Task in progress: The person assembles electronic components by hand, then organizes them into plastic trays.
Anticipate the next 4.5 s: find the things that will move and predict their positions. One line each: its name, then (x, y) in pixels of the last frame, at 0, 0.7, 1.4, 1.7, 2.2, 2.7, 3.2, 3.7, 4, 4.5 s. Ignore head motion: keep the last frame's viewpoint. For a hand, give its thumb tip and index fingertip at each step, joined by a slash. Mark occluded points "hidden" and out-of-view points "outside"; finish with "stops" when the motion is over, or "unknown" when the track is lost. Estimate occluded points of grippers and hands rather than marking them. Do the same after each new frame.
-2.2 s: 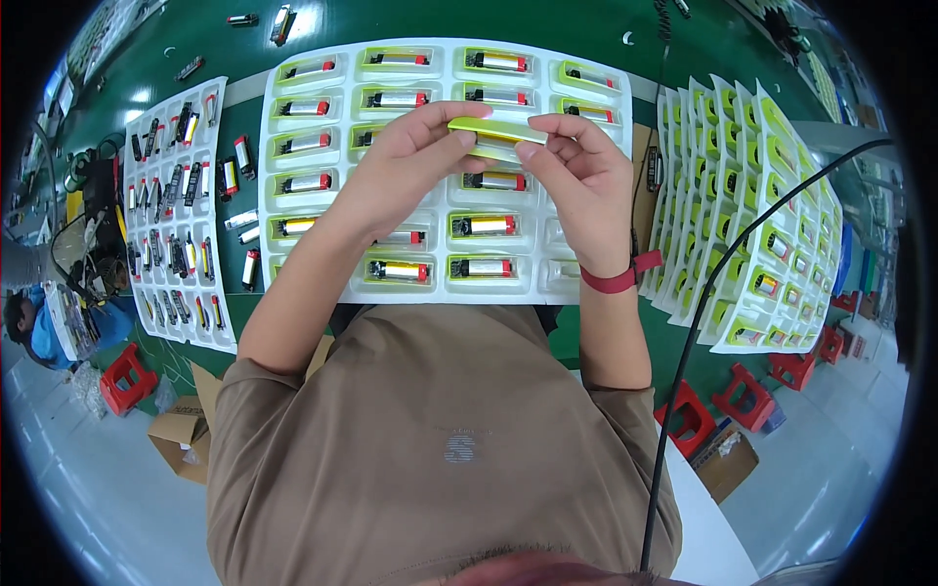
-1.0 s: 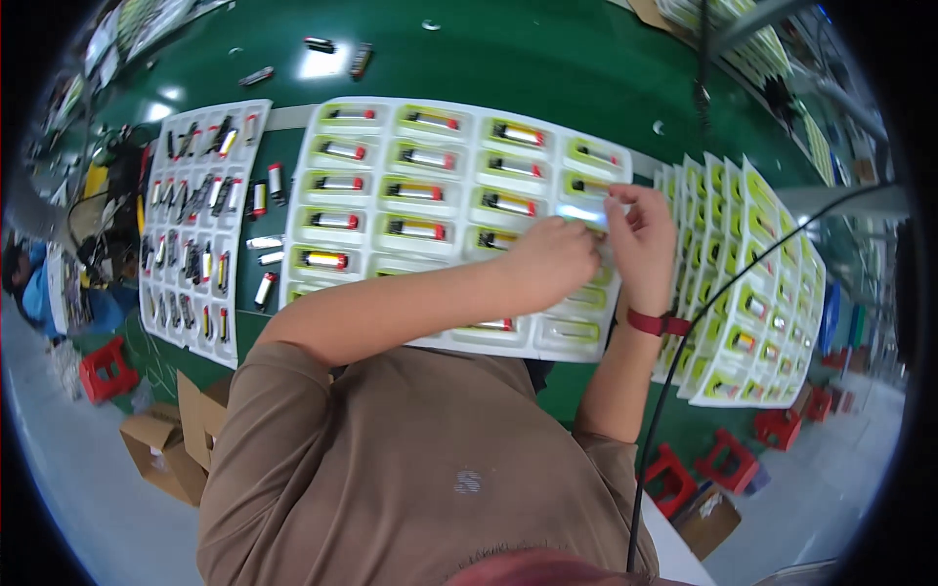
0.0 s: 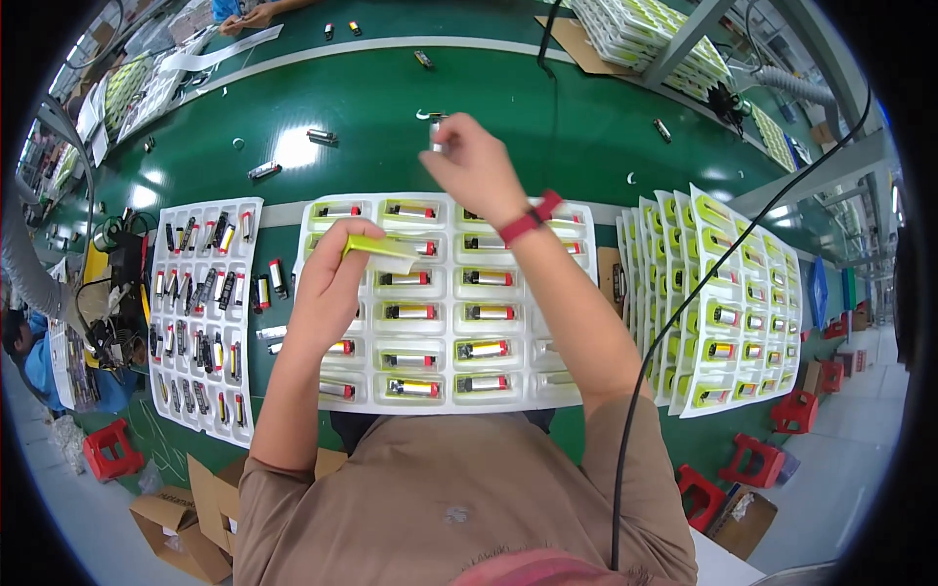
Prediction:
lime green translucent casing: (381, 252) (471, 268) (472, 263) (486, 269) (514, 276) (560, 310) (555, 309) (550, 307) (546, 306) hidden
lime green translucent casing: (550, 349) (550, 349) (550, 349) (550, 349) (550, 349) (497, 317) (434, 279) (394, 268) (421, 249) (461, 275)
battery module with red cap: (437, 136) (477, 270) (478, 265) (488, 270) (529, 293) (558, 311) (555, 309) (550, 307) (548, 305) hidden
battery module with red cap: (322, 138) (322, 138) (322, 138) (322, 138) (322, 138) (322, 138) (322, 138) (403, 102) (483, 198) (477, 271)
left hand: (359, 255)/(376, 238) (435, 247)/(468, 241) (466, 265)/(482, 243) (474, 268)/(488, 249) (494, 283)/(504, 262) (540, 362)/(539, 352) (427, 281)/(440, 271) (373, 276)/(391, 259) (400, 245)/(424, 230) (439, 252)/(469, 244)
right hand: (430, 156)/(438, 141) (509, 260)/(504, 246) (493, 270)/(499, 243) (506, 269)/(504, 240) (529, 286)/(531, 266) (581, 297)/(581, 281) (422, 120)/(430, 96) (405, 110)/(402, 93) (517, 194)/(514, 165) (507, 277)/(508, 261)

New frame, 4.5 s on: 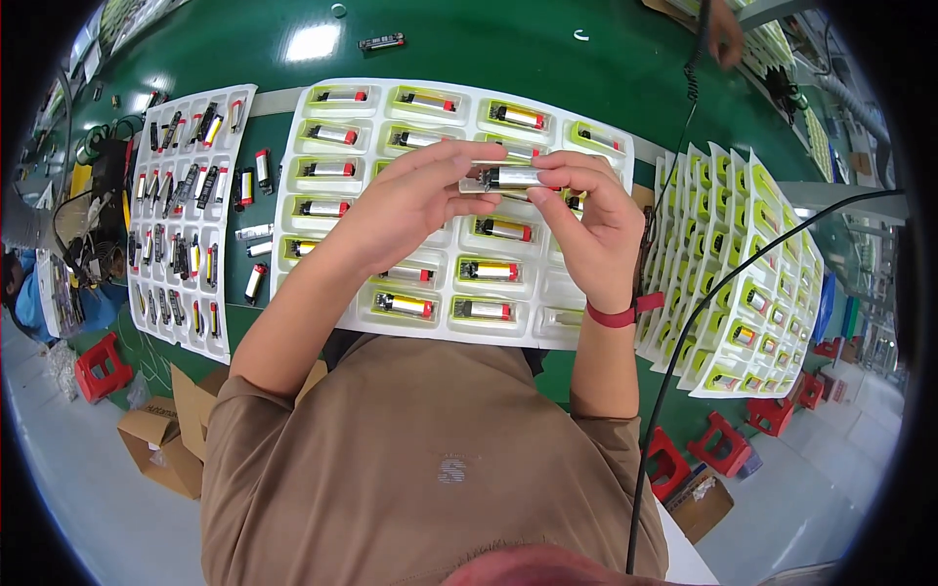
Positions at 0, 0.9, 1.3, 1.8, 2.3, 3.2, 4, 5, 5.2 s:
lime green translucent casing: (484, 180) (489, 176) (469, 179) (487, 187) (493, 183) (498, 192) (540, 216) (584, 305) (622, 266)
battery module with red cap: (513, 177) (501, 160) (507, 181) (489, 186) (497, 182) hidden hidden (605, 295) (620, 270)
left hand: (459, 151)/(496, 148) (478, 177)/(492, 137) (452, 161)/(471, 151) (456, 162)/(497, 162) (461, 160)/(501, 158) (470, 195)/(492, 170) (492, 207)/(525, 183) (548, 293)/(600, 272) (530, 304)/(561, 287)
right hand: (537, 194)/(543, 176) (524, 187)/(541, 174) (532, 206)/(543, 190) (523, 206)/(524, 195) (530, 206)/(528, 193) (515, 210)/(519, 180) (554, 236)/(564, 207) (582, 277)/(623, 278) (631, 289)/(641, 268)

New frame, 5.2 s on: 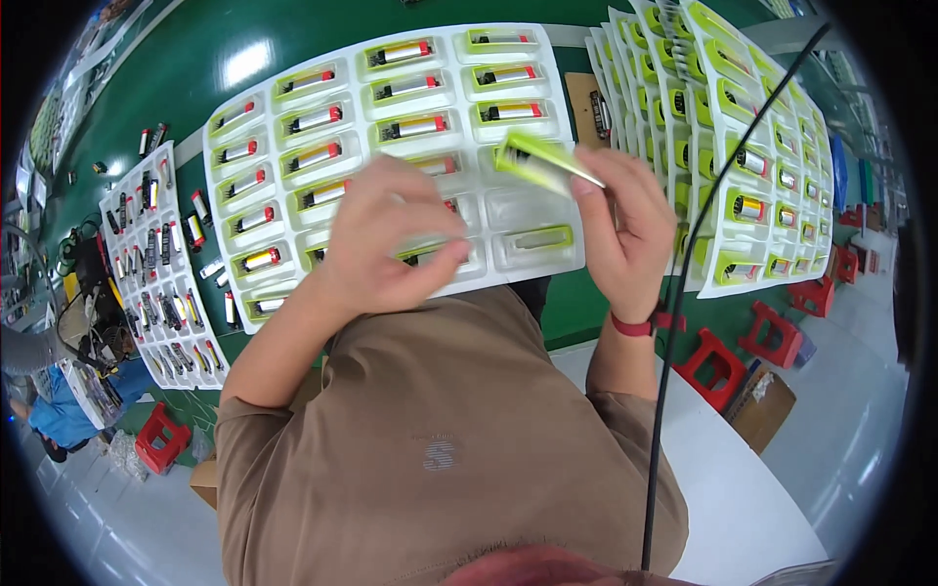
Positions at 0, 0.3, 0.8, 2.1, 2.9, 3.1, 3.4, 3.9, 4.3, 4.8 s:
lime green translucent casing: (547, 164) (526, 208) stops
lime green translucent casing: (535, 239) (493, 221) (398, 187) (354, 195) (384, 176) (387, 176) (383, 174) (420, 165) (393, 179) (530, 247)
battery module with red cap: (545, 170) (526, 208) stops
battery module with red cap: (214, 58) (214, 58) outside (304, 190) (312, 197) (311, 198) (306, 196) (277, 218) hidden hidden
left hand: (456, 242)/(472, 212) (508, 269)/(514, 260) (375, 215)/(376, 196) (326, 170)/(352, 162) (319, 167)/(362, 153) (323, 166)/(364, 154) (323, 168)/(364, 153) (373, 192)/(391, 158) (348, 198)/(358, 166) (227, 230)/(213, 202)
right hand: (582, 189)/(583, 160) (556, 205)/(546, 188) outside (394, 192)/(379, 159) (405, 189)/(387, 178) (407, 185)/(389, 174) (400, 184)/(381, 171) (426, 177)/(422, 146) (410, 189)/(400, 162) (555, 246)/(544, 226)

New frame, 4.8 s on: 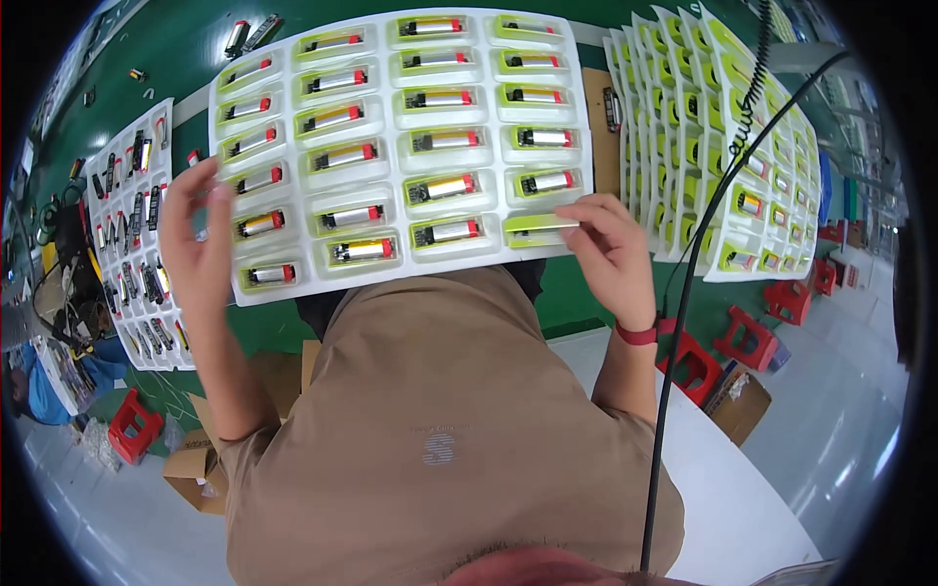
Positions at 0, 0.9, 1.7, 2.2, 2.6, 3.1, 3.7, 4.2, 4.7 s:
white tray of assembled units: (393, 144) (391, 140) (400, 139) (393, 138) (392, 137) (404, 120) (692, 134) (781, 176) (785, 172)
lime green translucent casing: (533, 95) (534, 104) (532, 98) (525, 93) (531, 93) (604, 91) (854, 205) (862, 208) (847, 189)
lime green translucent casing: (544, 138) (542, 135) (543, 134) (535, 138) (540, 136) (585, 128) (806, 232) (818, 214) (811, 206)
lime green translucent casing: (544, 182) (547, 191) (545, 192) (541, 195) (543, 198) (581, 211) (794, 304) (839, 283) (834, 254)
lime green translucent casing: (539, 227) (541, 215) (543, 219) (539, 231) (541, 230) (573, 251) (772, 346) (830, 309) (828, 274)
battery module with red cap: (544, 138) (542, 134) (543, 134) (536, 138) (540, 136) (583, 127) (802, 234) (818, 213) (811, 205)
battery module with red cap: (545, 182) (547, 191) (545, 192) (541, 195) (543, 198) (581, 211) (793, 303) (839, 283) (834, 254)
battery module with red cap: hidden (541, 215) (543, 219) (539, 231) (541, 230) (573, 251) (772, 346) (830, 309) (828, 274)
left hand: (229, 192)/(215, 161) (210, 181)/(215, 176) (206, 184)/(245, 157) (209, 185)/(250, 152) (200, 199)/(244, 144) (161, 194)/(211, 120) outside (722, 41)/(769, 73) (760, 149)/(765, 101)
right hand: (570, 225)/(561, 205) (568, 191)/(589, 155) (592, 123)/(585, 115) (622, 137)/(574, 98) (596, 150)/(556, 106) (655, 169)/(637, 90) (854, 306)/(875, 236) (866, 277)/(873, 224) (856, 243)/(859, 194)

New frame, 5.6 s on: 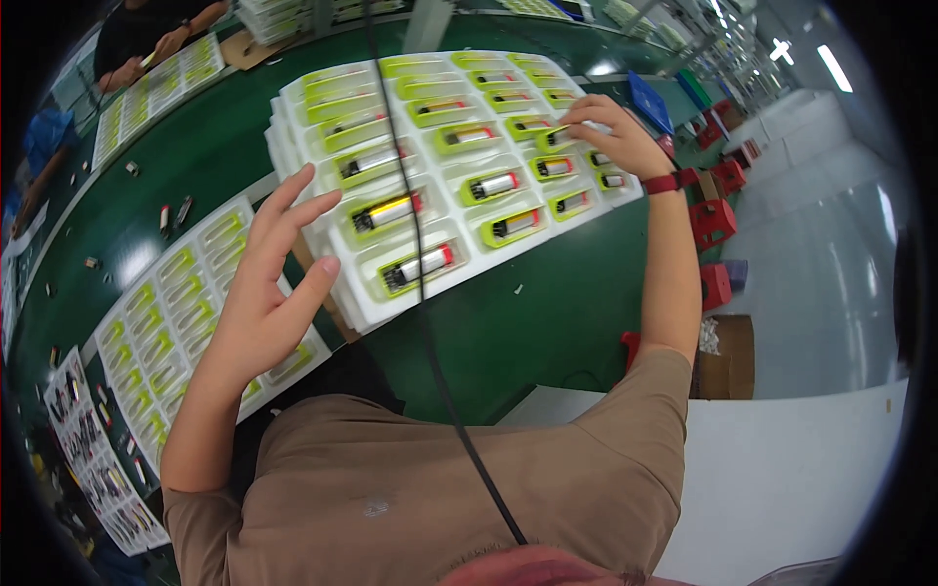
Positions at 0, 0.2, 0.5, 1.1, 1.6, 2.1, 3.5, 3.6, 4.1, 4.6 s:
battery module with red cap: (166, 218) (166, 218) (166, 218) (166, 218) (252, 170) (237, 317) (153, 347) stops
battery module with red cap: (183, 211) (183, 211) (183, 211) (183, 211) (275, 153) (271, 251) hidden hidden hidden hidden
battery module with red cap: hidden (96, 248) (96, 248) (96, 248) (96, 248) (96, 248) (90, 308) (97, 317) (102, 340) (108, 341)
lime green translucent casing: hidden (116, 327) (116, 327) (116, 327) (116, 327) (116, 327) (105, 345) (108, 342) (122, 339) (124, 338)
left hand: (324, 264)/(333, 196) (281, 285)/(285, 232) (205, 287)/(206, 251) (184, 219)/(187, 199) (205, 202)/(201, 192) (182, 349)/(184, 330) (94, 357)/(100, 333) (98, 354)/(105, 332) (103, 342)/(118, 325) (106, 338)/(122, 321)
right hand: (580, 130)/(574, 122) (625, 129)/(621, 126) (609, 112)/(602, 101) (319, 377)/(314, 375) (224, 175)/(237, 157) (201, 272)/(203, 247) (112, 293)/(105, 290) (116, 305)/(109, 301) (121, 324)/(119, 314) (126, 325)/(126, 318)

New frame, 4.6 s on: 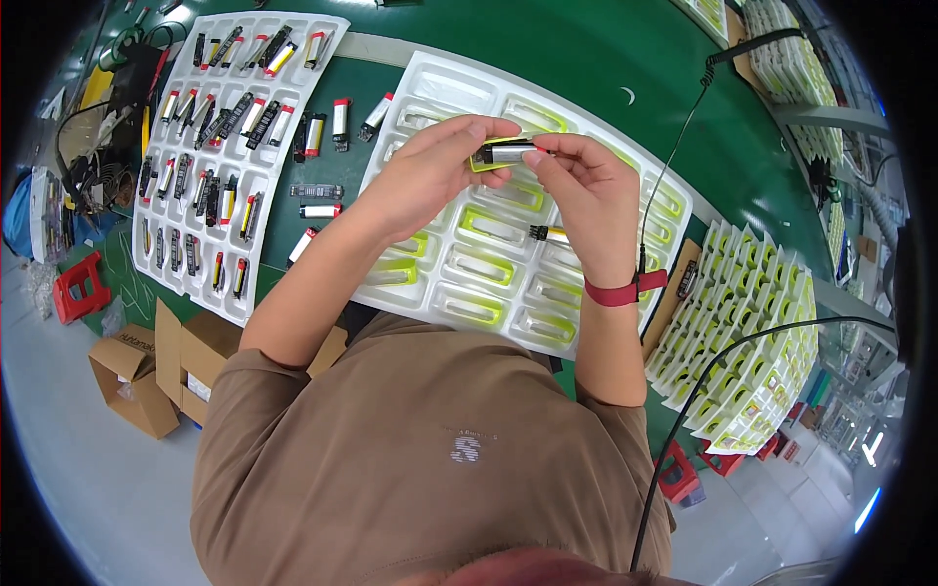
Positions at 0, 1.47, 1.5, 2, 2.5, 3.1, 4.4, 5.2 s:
battery module with red cap: (509, 152) hidden hidden hidden (518, 114) (438, 68) hidden (450, 90)
lime green translucent casing: (503, 154) (515, 157) (514, 156) (516, 140) (523, 127) (440, 70) hidden (450, 90)
lime green translucent casing: (428, 120) (428, 120) (428, 120) (428, 120) (428, 120) (428, 120) (446, 113) (501, 150)
yellow battery module with red cap: outside outside outside outside outside outside (571, 131) (509, 163)
left hand: (479, 123)/(516, 133) (472, 161)/(502, 133) (471, 161)/(501, 133) (497, 144)/(515, 117) (525, 111)/(539, 96) (484, 185)/(491, 173) (430, 141)/(448, 101) (463, 133)/(505, 126)
right hand: (534, 158)/(535, 145) (532, 177)/(539, 149) (532, 177)/(539, 150) (532, 168)/(537, 147) (533, 154)/(534, 138) (468, 62)/(474, 48) (577, 141)/(569, 111) (536, 160)/(542, 141)

